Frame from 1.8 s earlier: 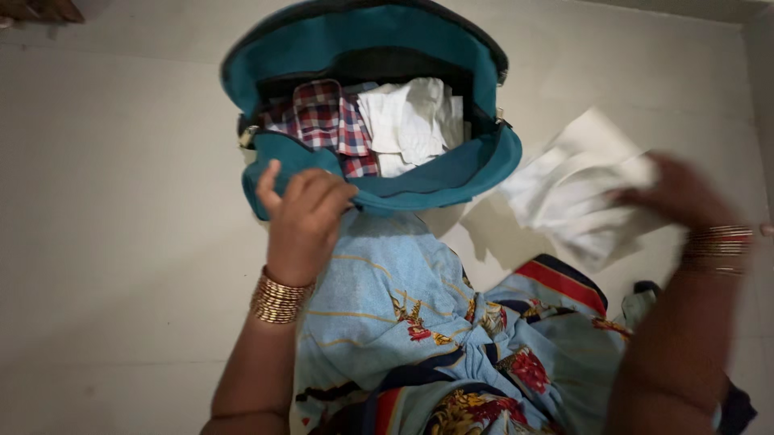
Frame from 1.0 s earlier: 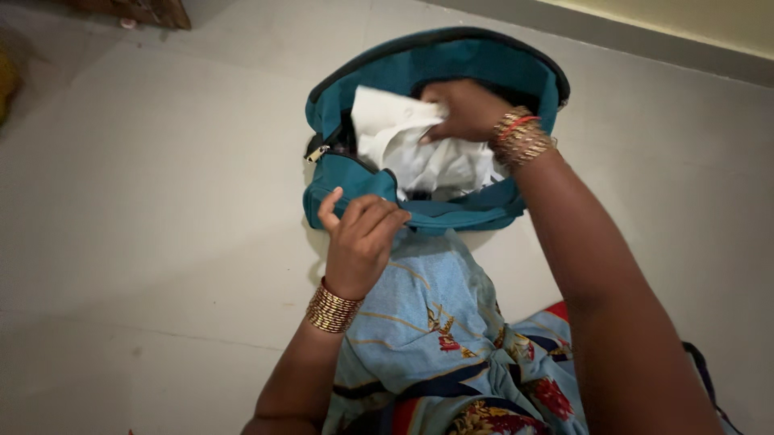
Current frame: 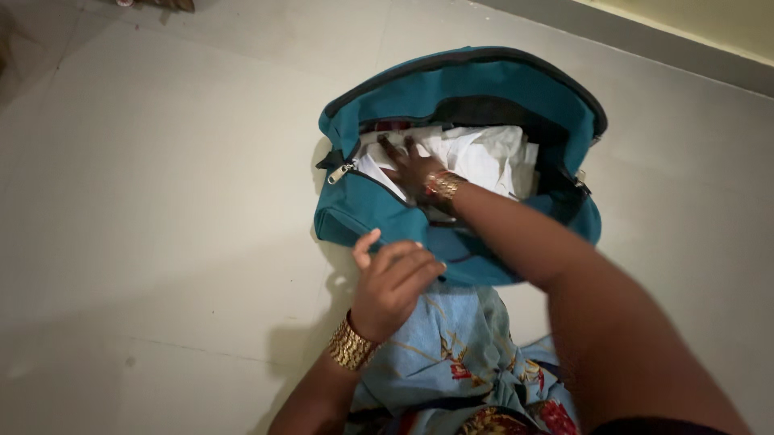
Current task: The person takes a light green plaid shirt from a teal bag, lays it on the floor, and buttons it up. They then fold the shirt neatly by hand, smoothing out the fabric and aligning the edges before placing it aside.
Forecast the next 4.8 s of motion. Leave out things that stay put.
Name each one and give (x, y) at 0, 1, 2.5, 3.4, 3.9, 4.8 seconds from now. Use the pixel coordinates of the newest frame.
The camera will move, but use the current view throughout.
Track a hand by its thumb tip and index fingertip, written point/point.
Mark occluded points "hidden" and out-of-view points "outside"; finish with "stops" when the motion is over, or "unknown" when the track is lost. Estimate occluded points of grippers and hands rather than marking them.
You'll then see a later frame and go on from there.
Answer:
teal duffel bag: (460, 167) (460, 167) (423, 129) (385, 203) (503, 295) (503, 295)
folded white shirt: (405, 163) (468, 206) (444, 161) (458, 240) (470, 305) (470, 305)
left hand: (432, 264)/(442, 265) (513, 322)/(509, 307) (570, 175)/(576, 154) (397, 235)/(388, 195) (502, 271)/(482, 257) (499, 266)/(479, 251)
right hand: (401, 192)/(371, 159) (651, 275)/(656, 247) (687, 368)/(691, 352) (759, 411)/(760, 395) outside outside

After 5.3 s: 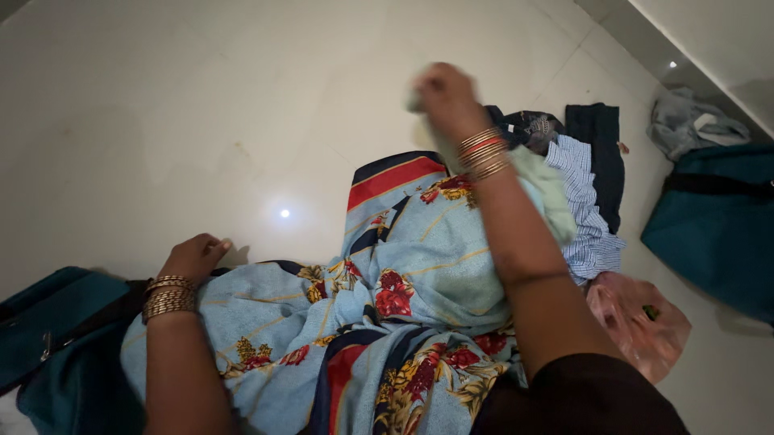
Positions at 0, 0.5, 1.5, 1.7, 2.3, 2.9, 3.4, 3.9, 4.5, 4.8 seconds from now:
light green plaid shirt: (526, 181) (441, 178) (381, 194) (288, 184) (304, 165) (296, 167) (312, 173) (281, 117) (274, 132) (283, 123)
left hand: (230, 244)/(218, 247) (346, 247)/(337, 211) (295, 196)/(298, 194) (89, 221)/(96, 221) (228, 180)/(198, 165) (225, 190)/(210, 183) (222, 186)/(199, 171) (60, 141)/(59, 114) (206, 231)/(199, 226) (243, 185)/(232, 169)
right hand: (420, 88)/(426, 93) (342, 216)/(340, 197) (392, 157)/(394, 135) (398, 137)/(403, 119) (395, 160)/(398, 136) (362, 165)/(366, 154) (389, 134)/(401, 134) (442, 45)/(435, 37) (401, 162)/(404, 147) (391, 176)/(394, 160)

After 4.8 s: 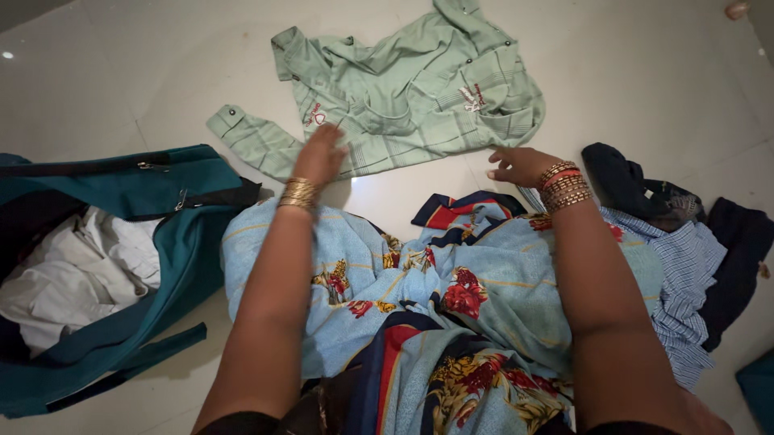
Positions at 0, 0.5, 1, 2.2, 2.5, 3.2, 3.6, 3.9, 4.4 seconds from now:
light green plaid shirt: (399, 99) (390, 104) (405, 138) (413, 132) (404, 128) (452, 153) (561, 165) (559, 160) (475, 138)
left hand: (346, 149)/(341, 132) (379, 149)/(380, 128) (423, 257)/(422, 254) (404, 191)/(400, 188) (413, 197)/(402, 186) (422, 132)/(422, 119) (427, 182)/(423, 164) (430, 184)/(411, 187) (323, 124)/(322, 120)
right hand: (488, 175)/(492, 159) (474, 174)/(478, 160) (475, 173)/(477, 164) (424, 188)/(415, 162) (423, 183)/(417, 174) (583, 68)/(587, 62) (717, 96)/(725, 79) (708, 90)/(717, 75) (656, 64)/(673, 55)

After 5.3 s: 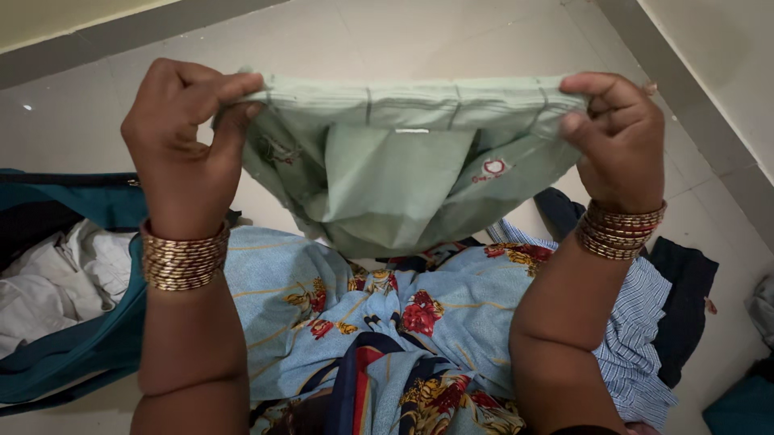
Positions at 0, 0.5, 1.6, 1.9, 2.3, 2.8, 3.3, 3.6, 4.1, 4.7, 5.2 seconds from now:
light green plaid shirt: (405, 163) (429, 147) (354, 167) (335, 144) (360, 150) (366, 160) (356, 160) (353, 165) (347, 159) (341, 158) (335, 160)
left hand: (248, 99)/(252, 75) (254, 128)/(248, 116) (235, 178)/(230, 173) (275, 195)/(261, 189) (299, 211)/(292, 205) (283, 207)/(267, 210) (267, 210)/(249, 205) (270, 212)/(248, 208) (246, 198)/(247, 199) (262, 181)/(245, 157) (293, 223)/(278, 225)
right hand: (568, 113)/(570, 87) (619, 75)/(626, 66) (329, 72)/(321, 38) (381, 146)/(386, 128) (402, 188)/(416, 166) (441, 217)/(440, 206) (408, 277)/(408, 269) (413, 274)/(415, 270) (457, 232)/(453, 235) (461, 156)/(470, 125) (448, 220)/(450, 221)

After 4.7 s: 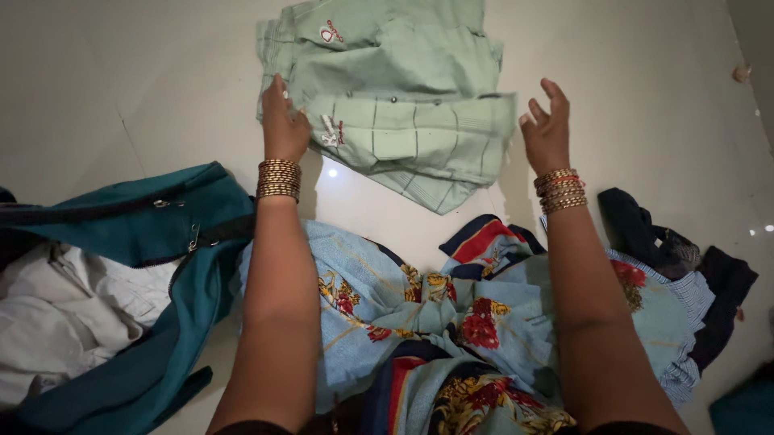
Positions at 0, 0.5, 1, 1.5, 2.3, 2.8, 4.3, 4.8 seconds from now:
light green plaid shirt: (385, 97) (376, 98) (396, 89) (405, 86) (384, 91) (401, 97) (392, 102) (380, 102)
left hand: (298, 111)/(282, 78) (321, 163)/(302, 163) (369, 160)/(364, 146) (389, 158)/(364, 162) (311, 146)/(293, 129) (319, 159)/(309, 153) (295, 95)/(291, 94) (324, 132)/(307, 119)
right hand: (526, 119)/(546, 84) (488, 185)/(489, 186) (471, 187)/(478, 181) (432, 221)/(429, 221) (467, 165)/(479, 165) (499, 194)/(508, 185) (503, 140)/(516, 131) (458, 150)/(473, 126)

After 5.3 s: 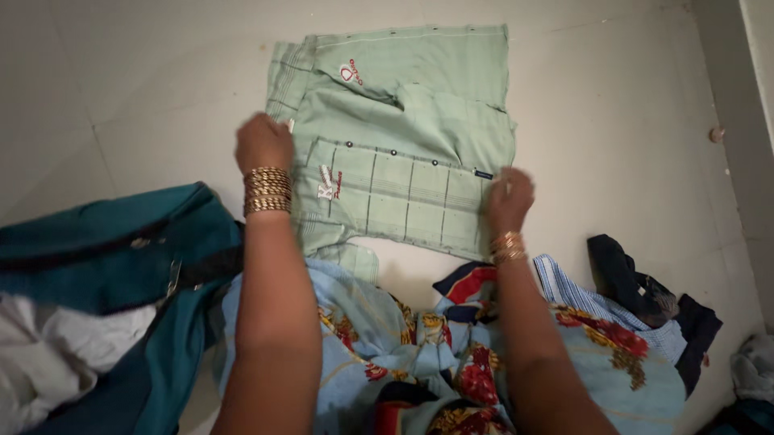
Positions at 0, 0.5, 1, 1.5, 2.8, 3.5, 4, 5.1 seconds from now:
light green plaid shirt: (393, 145) (407, 128) (407, 143) (402, 128) (415, 199) (402, 176) (419, 186) (346, 150)
left hand: (286, 124)/(275, 131) (319, 22)/outside (325, 29)/(321, 20) (288, 96)/(284, 74) (308, 157)/(304, 157) (321, 176)/(309, 158) (330, 194)/(307, 166) (376, 202)/(371, 184)
right hand: (498, 182)/(503, 171) (527, 70)/(534, 61) (526, 54)/(526, 56) (550, 152)/(550, 142) (527, 47)/(534, 36) (512, 143)/(517, 124) (526, 195)/(551, 179) (386, 51)/(398, 44)

